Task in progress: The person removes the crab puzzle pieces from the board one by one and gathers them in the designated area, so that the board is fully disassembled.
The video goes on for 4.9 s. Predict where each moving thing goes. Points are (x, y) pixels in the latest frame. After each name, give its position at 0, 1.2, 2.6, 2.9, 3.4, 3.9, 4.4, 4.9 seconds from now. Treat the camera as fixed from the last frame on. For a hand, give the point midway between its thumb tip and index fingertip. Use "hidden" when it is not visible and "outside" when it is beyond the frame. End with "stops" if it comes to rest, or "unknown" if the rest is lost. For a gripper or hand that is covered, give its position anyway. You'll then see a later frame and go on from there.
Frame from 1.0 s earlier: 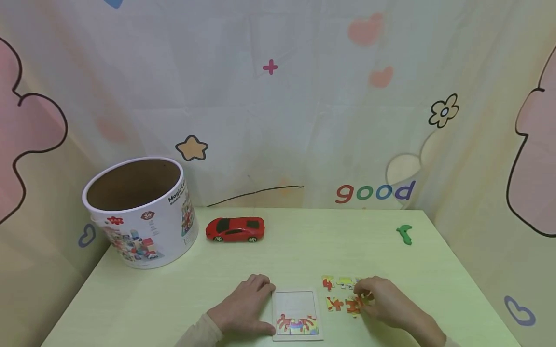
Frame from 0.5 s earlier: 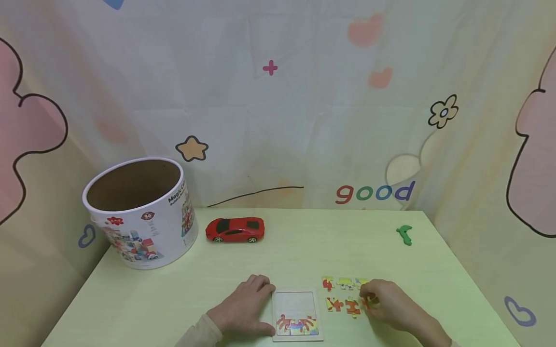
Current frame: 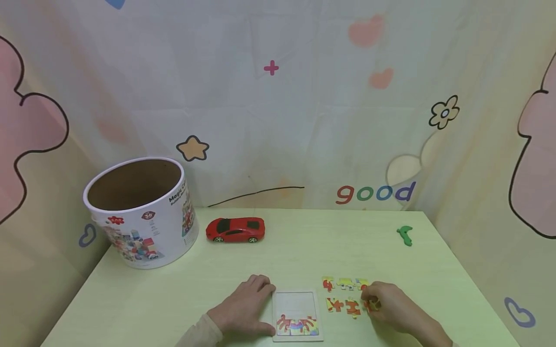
right hand: (362, 300) (361, 301) (324, 293) (315, 293) (301, 297) (290, 301) (286, 304) (284, 309)

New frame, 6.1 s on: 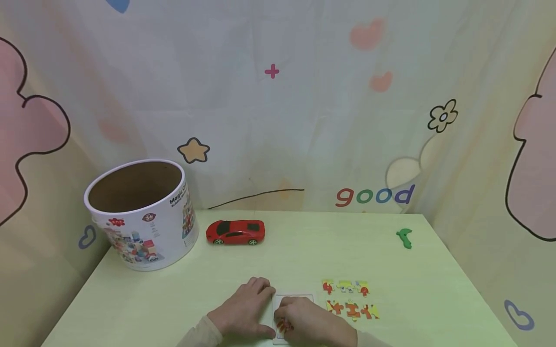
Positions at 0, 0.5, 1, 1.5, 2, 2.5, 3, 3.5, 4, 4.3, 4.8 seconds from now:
puzzle piece with red crab legs: (283, 327) (284, 327) (284, 327) (287, 323) (294, 321) (301, 320) (307, 318) (311, 319) (318, 320) (323, 322) (331, 322)
right hand: (281, 320) (280, 323) (285, 321) (285, 319) (290, 317) (299, 316) (302, 315) (305, 315) (312, 319) (316, 319) (323, 319)

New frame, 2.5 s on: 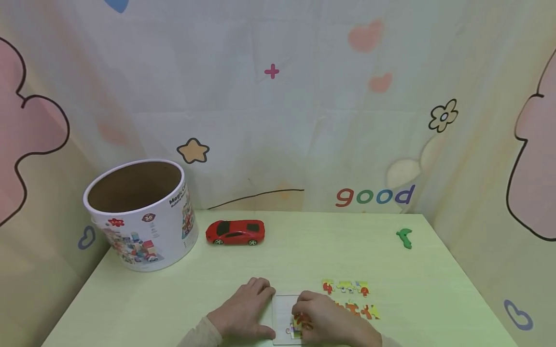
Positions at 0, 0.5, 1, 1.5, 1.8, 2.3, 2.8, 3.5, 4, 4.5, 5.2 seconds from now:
puzzle piece with red crab legs: (301, 321) (307, 319) (311, 319) (318, 321) (324, 323) (331, 323) (336, 325) (339, 329) (339, 331) (340, 333) hidden
right hand: (299, 317) (302, 315) (306, 315) (312, 319) (316, 320) (323, 320) (329, 323) (333, 325) (334, 327) (336, 324) (328, 316)

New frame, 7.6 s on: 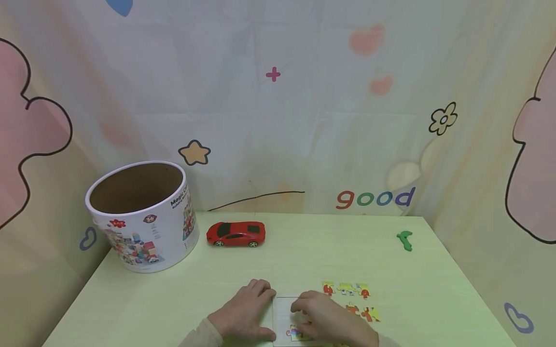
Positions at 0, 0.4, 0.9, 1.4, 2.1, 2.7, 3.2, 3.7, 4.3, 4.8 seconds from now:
puzzle piece with purple and blue patch: (295, 334) (295, 334) (295, 330) (295, 331) (296, 331) (296, 332) (298, 330) (310, 324) (327, 319) (336, 319)
right hand: (294, 312) (291, 316) (291, 324) (288, 326) (290, 325) (289, 326) (291, 325) (305, 318) (318, 314) (328, 315)

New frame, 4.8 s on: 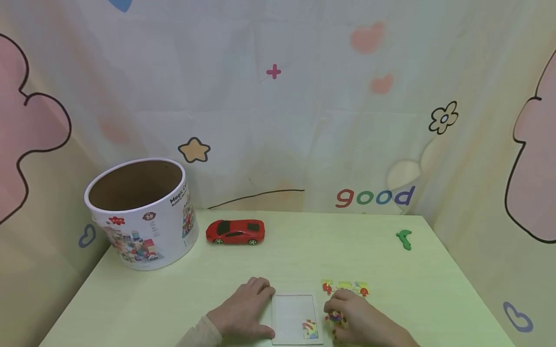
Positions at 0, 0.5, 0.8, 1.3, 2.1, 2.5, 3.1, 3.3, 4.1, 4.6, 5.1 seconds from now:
puzzle piece with purple and blue patch: (335, 317) (340, 318) (342, 319) (346, 323) (355, 328) (359, 330) (358, 332) (358, 333) (358, 332) (354, 329) hidden
right hand: (327, 313) (330, 315) (332, 315) (334, 316) (344, 323) (348, 325) (348, 327) (347, 328) (345, 326) (334, 322) (326, 318)

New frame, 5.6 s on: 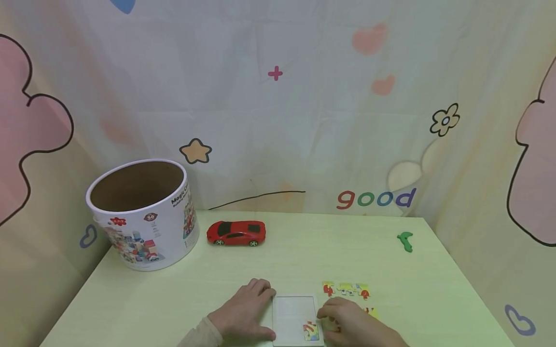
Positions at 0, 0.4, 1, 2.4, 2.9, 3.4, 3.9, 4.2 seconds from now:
yellow corner puzzle piece with red stripes: (311, 332) (311, 332) (310, 329) (311, 331) (311, 330) (318, 326) (326, 323) (333, 324)
right hand: (318, 318) (312, 320) (306, 322) (305, 328) (306, 325) (308, 323) (315, 320) (323, 319)

